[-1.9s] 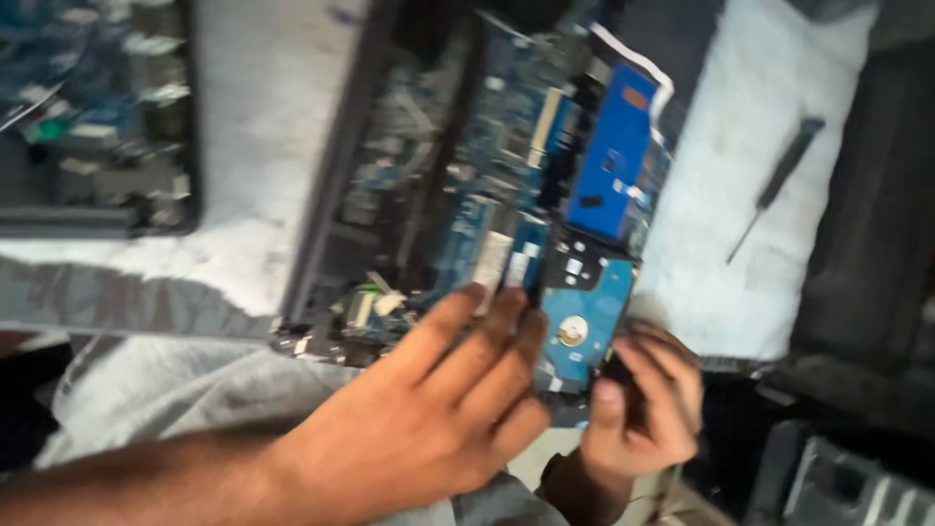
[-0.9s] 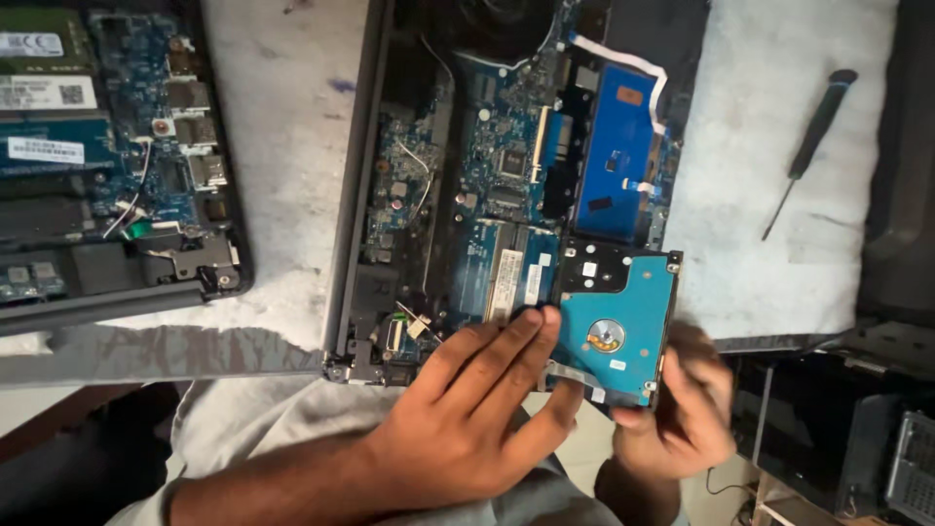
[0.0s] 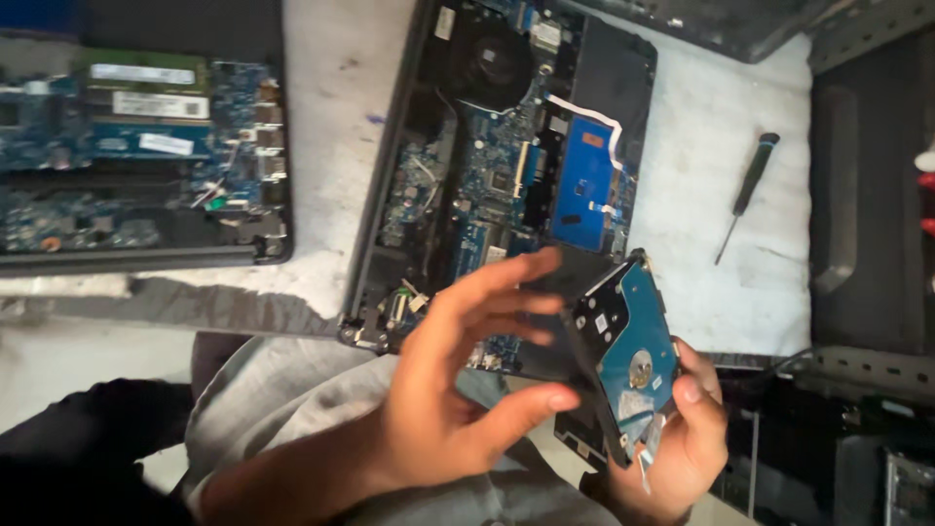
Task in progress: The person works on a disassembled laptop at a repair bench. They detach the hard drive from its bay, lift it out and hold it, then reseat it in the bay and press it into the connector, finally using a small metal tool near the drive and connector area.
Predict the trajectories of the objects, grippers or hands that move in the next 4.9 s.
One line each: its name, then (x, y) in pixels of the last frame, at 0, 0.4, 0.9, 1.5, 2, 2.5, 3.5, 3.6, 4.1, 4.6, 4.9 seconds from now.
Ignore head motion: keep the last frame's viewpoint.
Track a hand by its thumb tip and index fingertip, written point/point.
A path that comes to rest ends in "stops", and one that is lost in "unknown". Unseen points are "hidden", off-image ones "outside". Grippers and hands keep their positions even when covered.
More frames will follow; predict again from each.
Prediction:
teal and black laptop hard drive: (625, 358) (592, 354) (646, 299) (601, 331) (585, 362) (573, 375) (572, 381) (569, 382) (570, 386) (561, 386) (507, 458)
left hand: (567, 408)/(533, 272) (560, 439)/(572, 278) (615, 371)/(615, 260) (574, 442)/(554, 261) (573, 466)/(555, 271) (547, 460)/(513, 255) (548, 425)/(538, 357) (549, 426)/(537, 358) (564, 442)/(542, 362) (561, 452)/(523, 300) (479, 502)/(531, 365)
right hand: (695, 384)/(673, 350) (670, 369)/(642, 334) (666, 319)/(662, 275) (583, 403)/(669, 283) (618, 462)/(630, 307) (635, 476)/(632, 321) (644, 452)/(645, 415) (640, 455)/(636, 414) (649, 473)/(638, 410) (620, 514)/(630, 448) outside/(562, 523)

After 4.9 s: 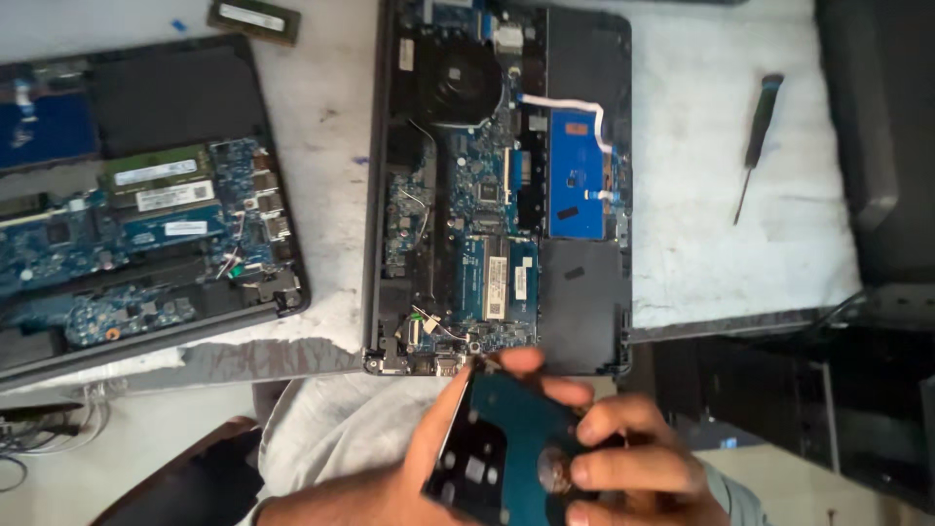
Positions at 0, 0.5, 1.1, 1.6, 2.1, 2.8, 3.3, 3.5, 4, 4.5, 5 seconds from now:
teal and black laptop hard drive: (519, 453) (236, 429) (245, 425) (259, 420) (267, 411) (273, 405) (275, 405) (271, 408) (272, 400) (271, 402) (263, 404)
left hand: (487, 499)/(531, 361) (180, 408)/(234, 344) (197, 399)/(259, 329) (204, 385)/(269, 319) (214, 386)/(279, 318) (217, 368)/(282, 306) (223, 338)/(288, 298) (232, 360)/(283, 304) (261, 408)/(282, 301) (266, 408)/(283, 300) (224, 364)/(286, 316)
right hand: (570, 519)/(582, 507) (607, 347)/(599, 311) (566, 355)/(554, 319) (555, 351)/(558, 304) (542, 366)/(562, 276) (686, 327)/(683, 293) (561, 307)/(550, 251) (568, 305)/(551, 253) (591, 350)/(554, 304) (677, 405)/(652, 357) (610, 393)/(615, 365)

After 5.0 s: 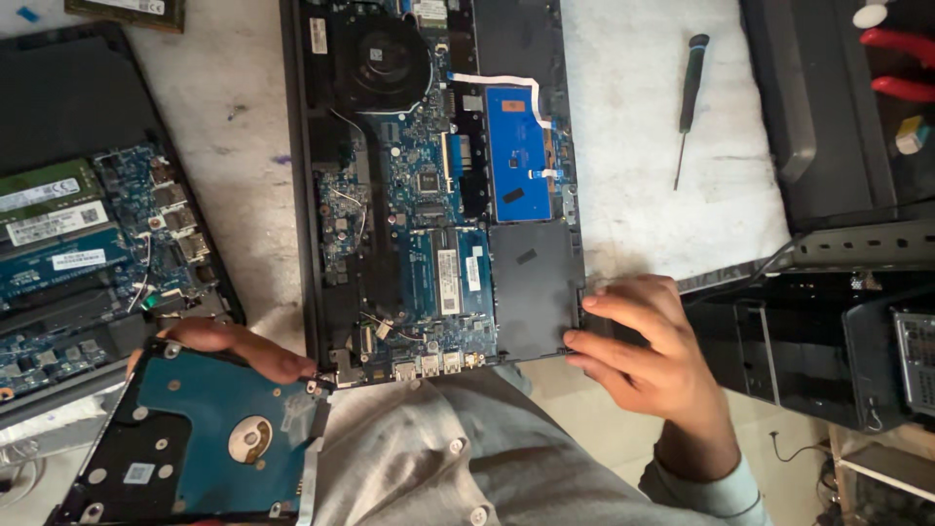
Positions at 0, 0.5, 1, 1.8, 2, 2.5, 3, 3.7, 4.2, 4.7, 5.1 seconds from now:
teal and black laptop hard drive: (207, 435) (204, 431) (200, 431) (353, 433) (366, 391) (519, 333) (537, 325) (523, 328) (556, 312) (534, 299) (544, 283)
left hand: (153, 400)/(222, 336) (206, 517)/(215, 334) outside/(215, 328) outside/(308, 328) (382, 499)/(346, 305) (522, 427)/(493, 201) (515, 394)/(578, 256) (481, 389)/(570, 297) (502, 361)/(604, 305) (489, 346)/(545, 237) (516, 367)/(486, 288)
right hand: (573, 366)/(574, 340) (557, 336)/(574, 257) (523, 347)/(533, 257) (452, 513)/(447, 327) (454, 481)/(468, 298) (525, 399)/(601, 271) (524, 365)/(626, 286) (529, 382)/(598, 301) (528, 372)/(615, 321) (518, 360)/(591, 341) (522, 351)/(601, 327)

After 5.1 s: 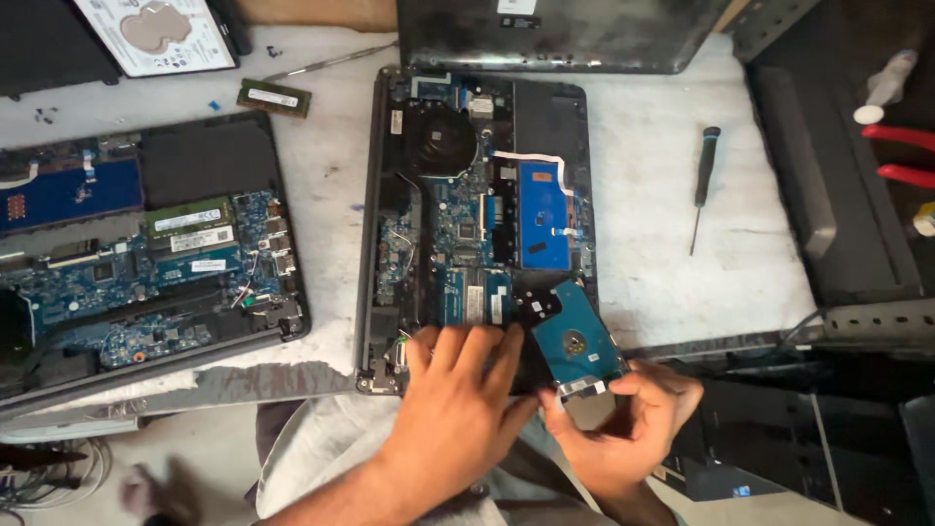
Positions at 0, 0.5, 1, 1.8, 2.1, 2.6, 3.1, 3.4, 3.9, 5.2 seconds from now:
teal and black laptop hard drive: (567, 333) (558, 342) (555, 340) (564, 357) (564, 362) (562, 368) (575, 362) (591, 365) (577, 361) (566, 358)
left hand: (534, 407)/(511, 328) (539, 408)/(504, 324) (556, 408)/(501, 325) (563, 412)/(501, 331) (567, 415)/(504, 329) (541, 403)/(503, 341) (571, 419)/(512, 338) (584, 423)/(523, 335) (577, 421)/(517, 336) (566, 419)/(506, 335)
right hand: (544, 398)/(618, 378) (544, 427)/(608, 369) (600, 403)/(613, 378) (618, 426)/(636, 418) (623, 443)/(632, 434) (564, 434)/(627, 436) (646, 428)/(645, 419) (659, 425)/(662, 415) (642, 435)/(645, 415) (624, 428)/(634, 410)

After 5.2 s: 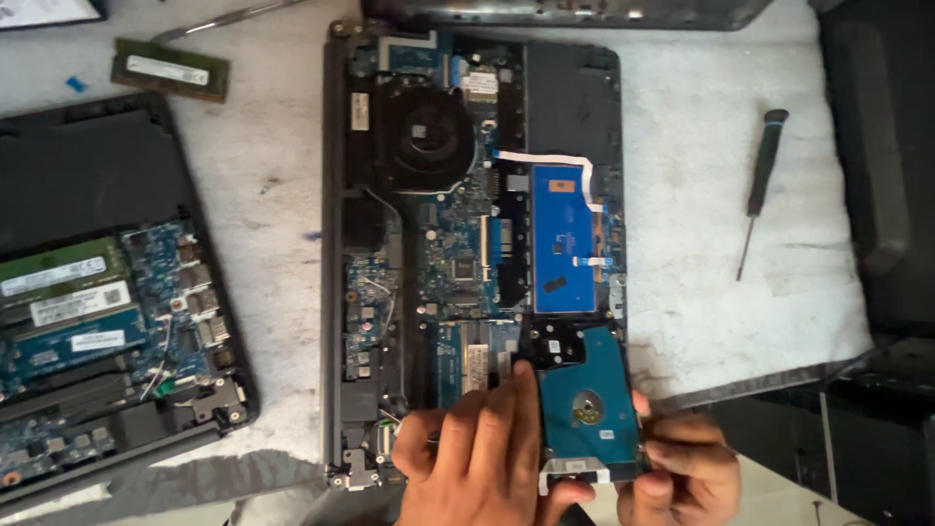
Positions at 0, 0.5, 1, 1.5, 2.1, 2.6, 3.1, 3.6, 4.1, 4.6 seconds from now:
teal and black laptop hard drive: (583, 397) (566, 399) (561, 399) (547, 399) (548, 397) (549, 393) (561, 385) (578, 384) (569, 379) (563, 376)
left hand: (589, 488)/(513, 376) (575, 478)/(494, 379) (581, 480)/(482, 383) (558, 482)/(473, 381) (565, 478)/(478, 388) (564, 466)/(489, 378) (561, 465)/(511, 371) (587, 468)/(520, 374) (575, 460)/(517, 373) (562, 460)/(505, 397)
right hand: (650, 481)/(657, 451) (631, 481)/(635, 449) (613, 477)/(635, 382) (588, 484)/(595, 359) (584, 476)/(592, 361) (580, 464)/(597, 359) (590, 454)/(607, 355) (618, 455)/(624, 349) (599, 446)/(614, 349) (590, 455)/(608, 348)

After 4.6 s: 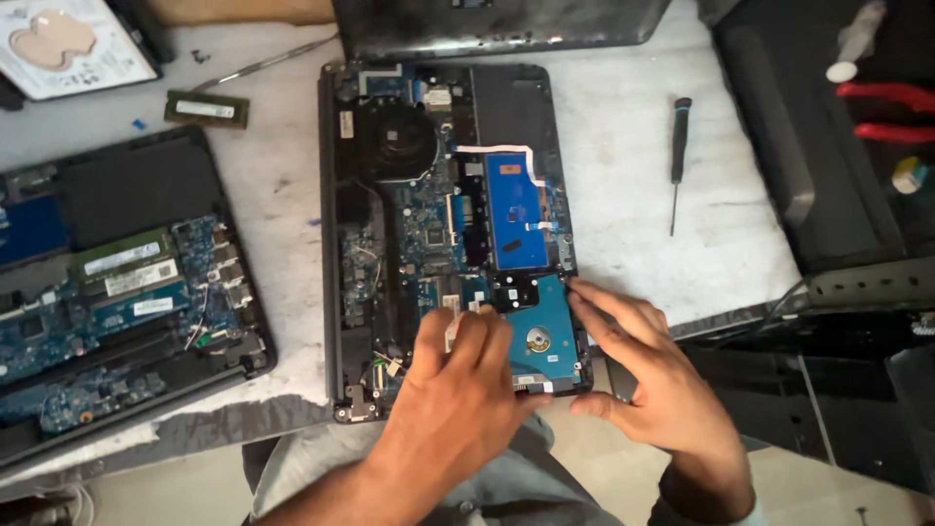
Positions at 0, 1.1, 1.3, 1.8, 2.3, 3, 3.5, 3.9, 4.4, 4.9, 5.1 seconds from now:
teal and black laptop hard drive: (536, 332) (529, 337) (531, 336) (540, 326) (554, 329) (551, 329) (557, 327) (561, 323) (573, 325) (564, 315) (566, 316)
left hand: (541, 404)/(488, 356) (541, 400)/(480, 329) (539, 402)/(479, 339) (504, 355)/(479, 323) (508, 340)/(515, 286) (510, 331)/(524, 270) (503, 343)/(528, 263) (524, 354)/(554, 245) (550, 316)/(567, 235) (534, 291)/(554, 236) (536, 294)/(559, 198)
right hand: (567, 400)/(572, 304) (577, 396)/(566, 315) (577, 395)/(564, 314) (576, 395)/(576, 299) (585, 398)/(590, 308) (529, 385)/(550, 328) (541, 388)/(561, 341) (543, 389)/(563, 340) (540, 386)/(552, 368) (534, 385)/(545, 335) (534, 388)/(537, 341)

